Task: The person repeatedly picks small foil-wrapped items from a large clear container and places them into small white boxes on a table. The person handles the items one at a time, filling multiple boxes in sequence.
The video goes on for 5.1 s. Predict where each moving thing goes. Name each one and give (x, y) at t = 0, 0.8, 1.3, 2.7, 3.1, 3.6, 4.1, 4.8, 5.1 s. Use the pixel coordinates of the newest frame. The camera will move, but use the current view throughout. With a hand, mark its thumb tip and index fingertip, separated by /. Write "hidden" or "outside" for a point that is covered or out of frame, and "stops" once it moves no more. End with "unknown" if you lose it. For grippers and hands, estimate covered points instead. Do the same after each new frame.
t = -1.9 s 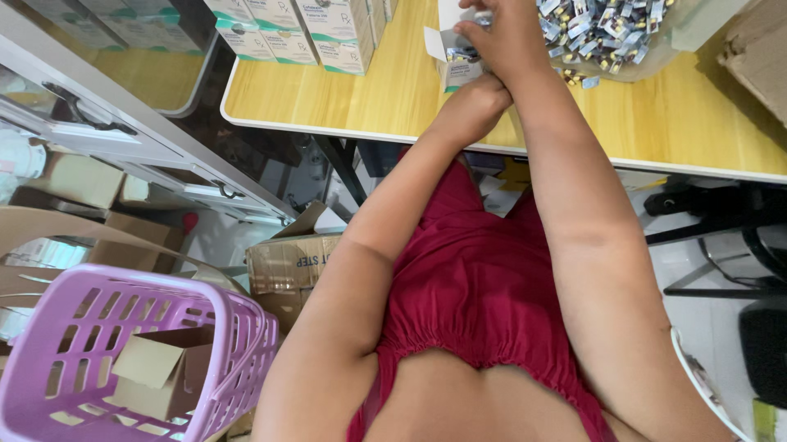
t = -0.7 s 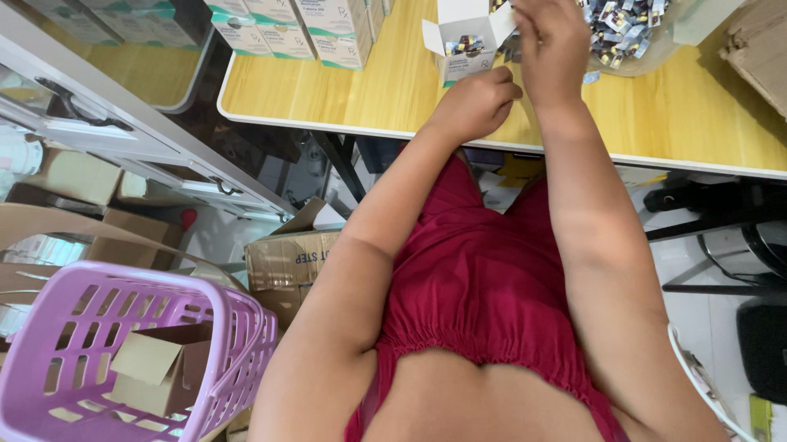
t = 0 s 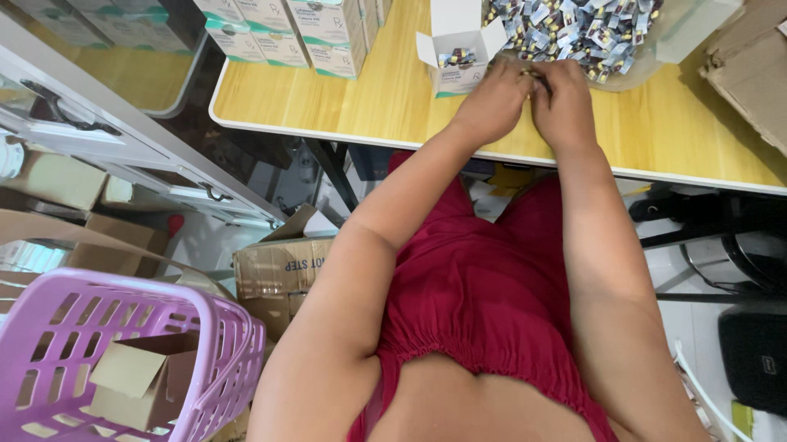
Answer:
small open white carton: (457, 60) (457, 60) (457, 60) (457, 60) (457, 60) (457, 60) (457, 60) (472, 45) (472, 45)
left hand: (517, 95)/(526, 80) (494, 98)/(507, 93) (455, 41)/(454, 36) (504, 100)/(501, 94) (507, 102)/(508, 99) (503, 105)/(507, 102) (490, 106)/(500, 101) (458, 43)/(465, 32) (467, 75)/(442, 15)
right hand: (542, 85)/(538, 68) (529, 85)/(531, 76) (533, 79)/(535, 74) (526, 91)/(533, 86) (513, 47)/(519, 38) (520, 56)/(516, 44) (513, 81)/(511, 66) (521, 80)/(513, 75) (521, 68)/(514, 64)

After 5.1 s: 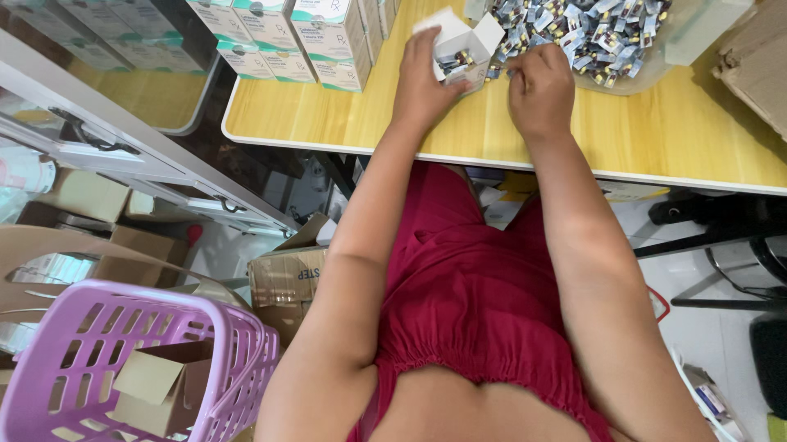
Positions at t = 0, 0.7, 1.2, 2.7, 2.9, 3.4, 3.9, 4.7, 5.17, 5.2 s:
small open white carton: (456, 61) (413, 64) stops
left hand: (467, 83)/(439, 27) (489, 78)/(492, 55) (487, 87)/(495, 62) (488, 88)/(495, 83) (485, 93)/(491, 89) (493, 95)/(495, 93) (456, 28)/(459, 18) (472, 108)/(484, 103) (453, 52)/(458, 36) (455, 53)/(460, 37)
right hand: (521, 75)/(514, 71) (555, 77)/(541, 62) (523, 91)/(505, 75) (444, 41)/(439, 30) (459, 60)/(455, 55) (527, 59)/(527, 35) (538, 62)/(536, 56) (488, 30)/(489, 25) (502, 65)/(504, 46) (504, 64)/(505, 47)

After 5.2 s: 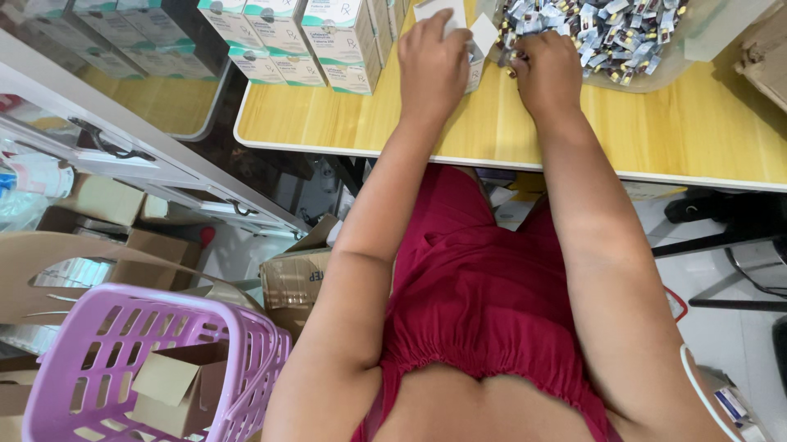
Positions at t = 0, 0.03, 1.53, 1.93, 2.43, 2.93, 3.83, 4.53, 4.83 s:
left hand: (467, 52)/(472, 36) (469, 54)/(474, 37) (517, 106)/(528, 99) (516, 104)/(525, 101) (507, 100)/(515, 96) (492, 72)/(501, 58) (506, 106)/(518, 98) (511, 102)/(527, 92) (477, 50)/(487, 36)
right hand: (516, 65)/(519, 46) (518, 64)/(520, 47) (554, 65)/(547, 54) (535, 71)/(531, 66) (534, 89)/(530, 80) (527, 88)/(528, 85) (539, 60)/(540, 35) (541, 94)/(539, 81) (540, 93)/(539, 82)

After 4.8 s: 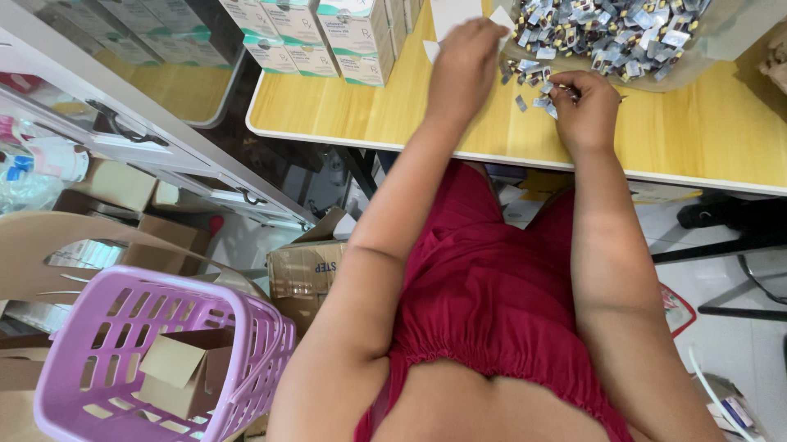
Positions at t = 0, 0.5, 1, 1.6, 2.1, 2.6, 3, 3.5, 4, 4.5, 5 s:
left hand: (493, 46)/(503, 33) (524, 111)/(535, 99) (521, 91)/(524, 80) (535, 101)/(548, 77) (529, 106)/(541, 97) (527, 105)/(547, 97) (536, 105)/(543, 93) (538, 104)/(548, 98) (487, 56)/(500, 36) (539, 87)/(553, 62) (564, 91)/(547, 65)
right hand: (556, 92)/(555, 81) (551, 31)/(555, 18) (580, 43)/(573, 38) (569, 86)/(555, 72) (553, 82)/(548, 81) (562, 67)/(558, 65) (510, 37)/(505, 29) (567, 45)/(558, 37) (563, 106)/(578, 83) (574, 104)/(571, 89) (571, 103)/(575, 90)

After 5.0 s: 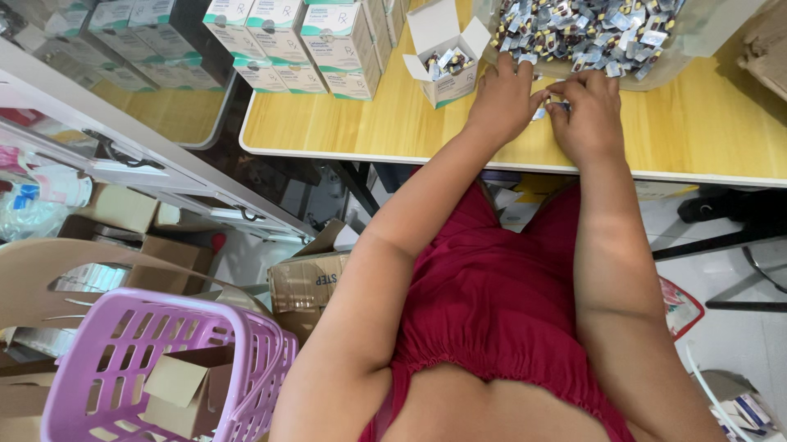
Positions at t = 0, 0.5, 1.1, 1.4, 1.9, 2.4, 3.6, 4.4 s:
bunch of foil-wrapped capsules: hidden (535, 94) (537, 97) (539, 91) (537, 90) (507, 42) hidden hidden
left hand: (543, 96)/(525, 71) (523, 108)/(528, 98) (519, 113)/(530, 87) (520, 95)/(525, 89) (461, 58)/(470, 37) (511, 143)/(510, 116) (463, 42)/(466, 37) (532, 99)/(534, 73)
right hand: (549, 107)/(552, 94) (540, 96)/(533, 91) (530, 100)/(529, 87) (533, 95)/(531, 82) (530, 94)/(530, 82) (507, 49)/(503, 30) (517, 113)/(524, 104) (590, 87)/(588, 82)

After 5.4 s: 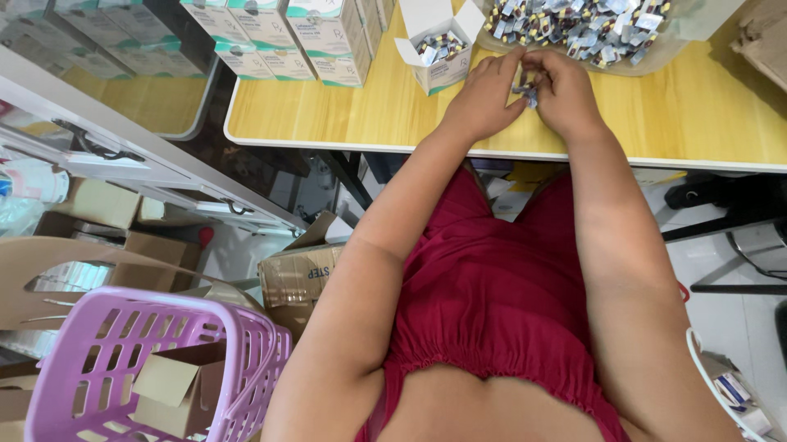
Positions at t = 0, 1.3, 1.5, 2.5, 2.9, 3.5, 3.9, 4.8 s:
small open white carton: (439, 54) (439, 54) (439, 54) (439, 54) (439, 54) (454, 50) (470, 50) (470, 50)
left hand: (524, 101)/(520, 44) (491, 114)/(495, 111) (493, 105)/(500, 101) (477, 109)/(487, 102) (437, 36)/(448, 25) (451, 77)/(428, 22) (492, 94)/(488, 70) (527, 116)/(533, 99)
right hand: (543, 74)/(528, 58) (533, 90)/(536, 79) (533, 90)/(535, 81) (509, 27)/(507, 18) (523, 73)/(528, 61) (504, 89)/(506, 80) (514, 80)/(517, 72) (494, 26)/(494, 14)

